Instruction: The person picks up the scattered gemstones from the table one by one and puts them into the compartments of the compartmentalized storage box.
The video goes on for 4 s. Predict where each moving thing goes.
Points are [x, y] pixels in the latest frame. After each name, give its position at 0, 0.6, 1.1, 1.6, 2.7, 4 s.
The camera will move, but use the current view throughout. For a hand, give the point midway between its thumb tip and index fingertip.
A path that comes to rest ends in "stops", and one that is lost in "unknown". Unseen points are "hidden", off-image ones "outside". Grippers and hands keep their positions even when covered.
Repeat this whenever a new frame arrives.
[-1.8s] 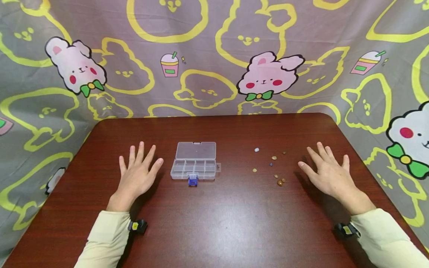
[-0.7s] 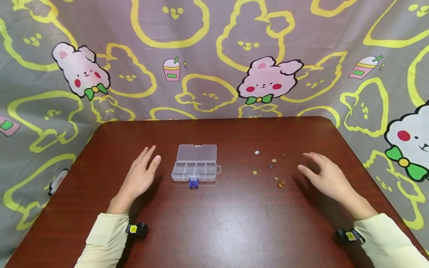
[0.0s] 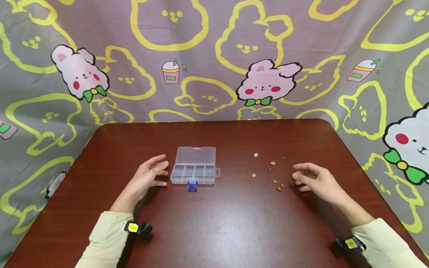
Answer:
left hand: [165, 159] [173, 165] [175, 166] stops
right hand: [295, 172] [285, 181] [283, 184] [281, 186] [283, 188] [283, 184]

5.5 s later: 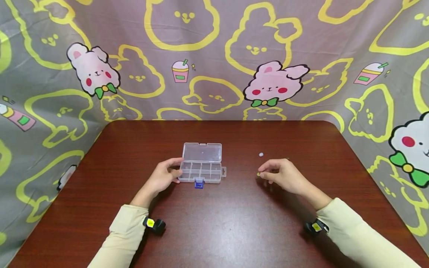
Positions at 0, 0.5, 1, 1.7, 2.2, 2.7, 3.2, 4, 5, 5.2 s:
right hand: [260, 175] [250, 172] [239, 169] [223, 165] [215, 164] [203, 165] [192, 164] [182, 164] stops

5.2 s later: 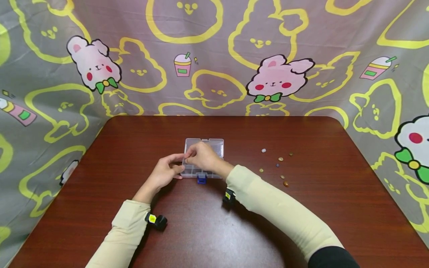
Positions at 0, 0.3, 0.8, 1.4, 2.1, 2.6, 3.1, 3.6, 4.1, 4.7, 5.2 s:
right hand: [185, 160] [188, 160] [203, 162] [226, 169] [258, 176] [279, 180] [290, 184] stops

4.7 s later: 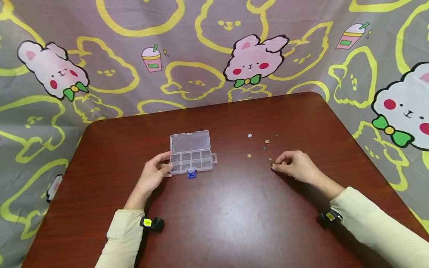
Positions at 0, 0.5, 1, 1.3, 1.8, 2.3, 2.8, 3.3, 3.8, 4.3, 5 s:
amber gemstone: [273, 165] [274, 165] [273, 166] [273, 165] [270, 164] [258, 162] [239, 157] [220, 152] [209, 152] [201, 153] [189, 153]
right hand: [275, 167] [275, 167] [274, 168] [274, 168] [271, 166] [258, 164] [239, 159] [219, 153] [208, 154] [199, 155] [187, 155]

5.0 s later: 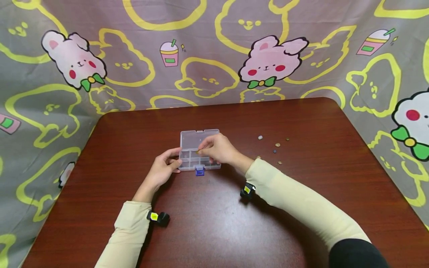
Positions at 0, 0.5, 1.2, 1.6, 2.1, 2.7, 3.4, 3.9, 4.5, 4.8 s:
right hand: [198, 153] [193, 153] [192, 154] [191, 154] [192, 154] [199, 154] [222, 159] [244, 164] [272, 171] [281, 170]

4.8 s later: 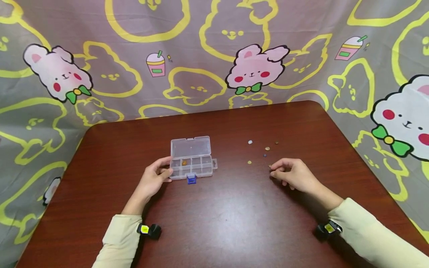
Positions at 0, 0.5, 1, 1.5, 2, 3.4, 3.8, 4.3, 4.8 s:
small pale beige gemstone: [270, 166] [270, 166] [270, 166] [270, 166] [270, 165] [270, 167] [270, 166] [265, 167] [259, 167]
right hand: [271, 173] [273, 168] [271, 167] [270, 167] [270, 167] [271, 169] [270, 169] [267, 169] [261, 169]

